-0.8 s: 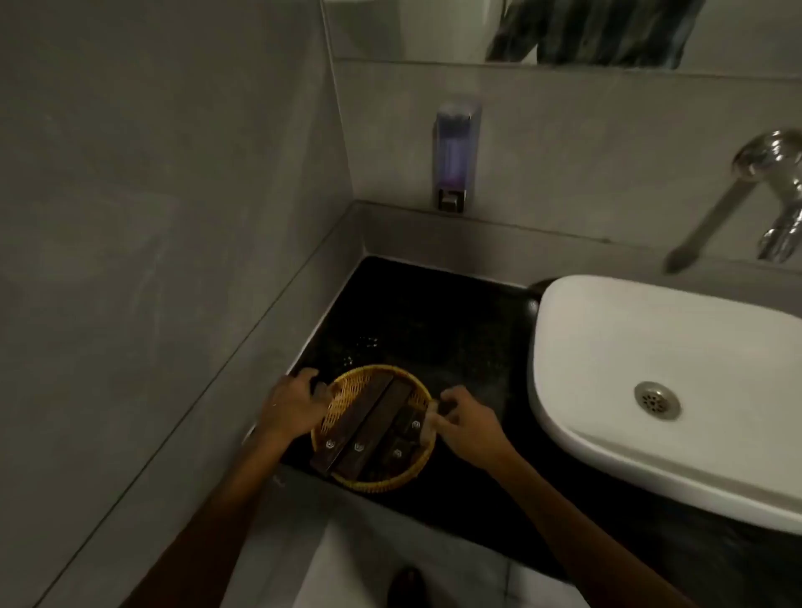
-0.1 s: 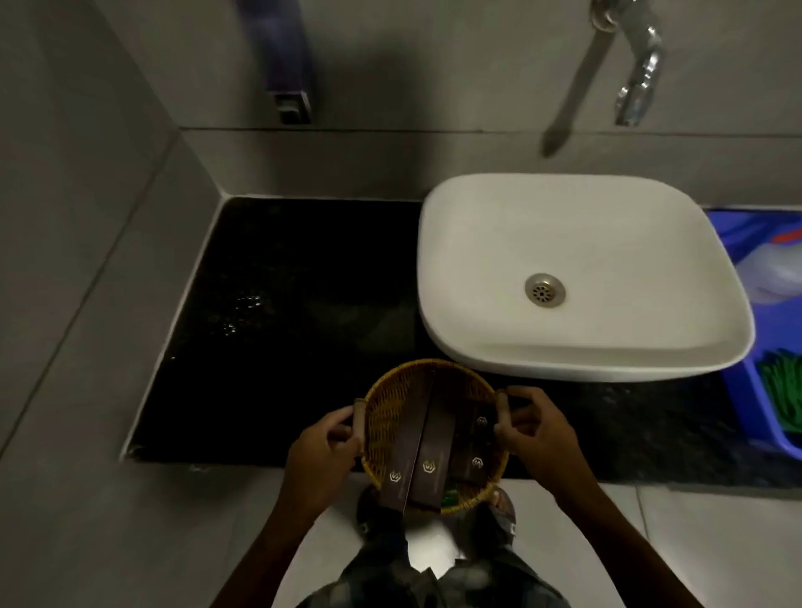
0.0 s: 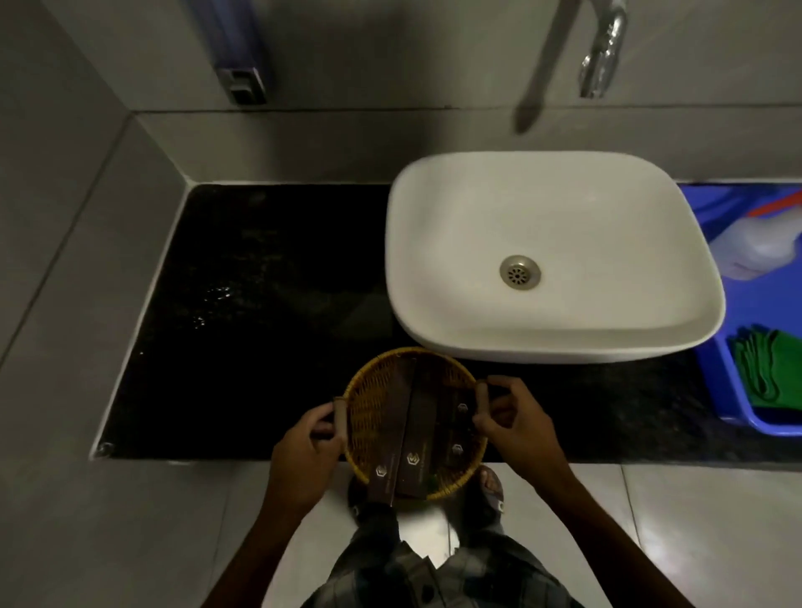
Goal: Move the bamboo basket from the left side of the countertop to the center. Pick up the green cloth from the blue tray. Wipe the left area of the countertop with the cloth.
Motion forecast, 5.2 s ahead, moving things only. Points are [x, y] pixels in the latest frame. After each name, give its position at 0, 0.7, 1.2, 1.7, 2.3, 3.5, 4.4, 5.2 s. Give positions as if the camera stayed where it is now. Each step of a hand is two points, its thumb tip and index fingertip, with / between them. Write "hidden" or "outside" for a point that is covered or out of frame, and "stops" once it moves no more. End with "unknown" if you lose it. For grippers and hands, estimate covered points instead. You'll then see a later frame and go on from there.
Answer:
round bamboo basket with brown boxes: [412, 424] [394, 409] stops
folded green cloth: [773, 369] outside outside [713, 292] [210, 363] [322, 245] [351, 252] [269, 238]
left hand: [344, 437]/[334, 408] [771, 364]/[779, 351] [791, 398]/[777, 370] [634, 313]/[577, 272] [194, 392]/[175, 377] [150, 423]/[128, 409] [237, 323]/[230, 305] [259, 331]/[258, 317]
right hand: [476, 410]/[485, 381] outside outside [670, 305]/[676, 309] [215, 367]/[232, 323] [291, 262]/[306, 240] [326, 257]/[349, 239] [365, 360]/[364, 368]

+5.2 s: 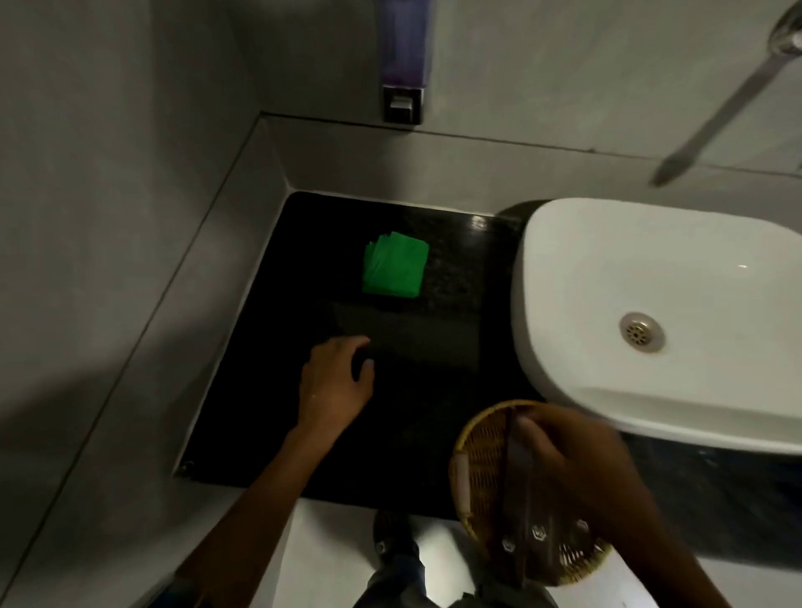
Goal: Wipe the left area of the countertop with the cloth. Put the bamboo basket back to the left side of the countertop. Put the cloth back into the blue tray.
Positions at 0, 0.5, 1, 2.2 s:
round bamboo basket with brown boxes: [531, 493] [507, 479] [363, 396] [528, 422]
folded green cloth: [396, 266] [396, 266] [396, 266] outside
left hand: [370, 363]/[365, 346] [436, 442]/[423, 399] [302, 350]/[287, 335] outside
right hand: [522, 423]/[515, 430] [580, 479]/[582, 460] [424, 384]/[431, 374] outside

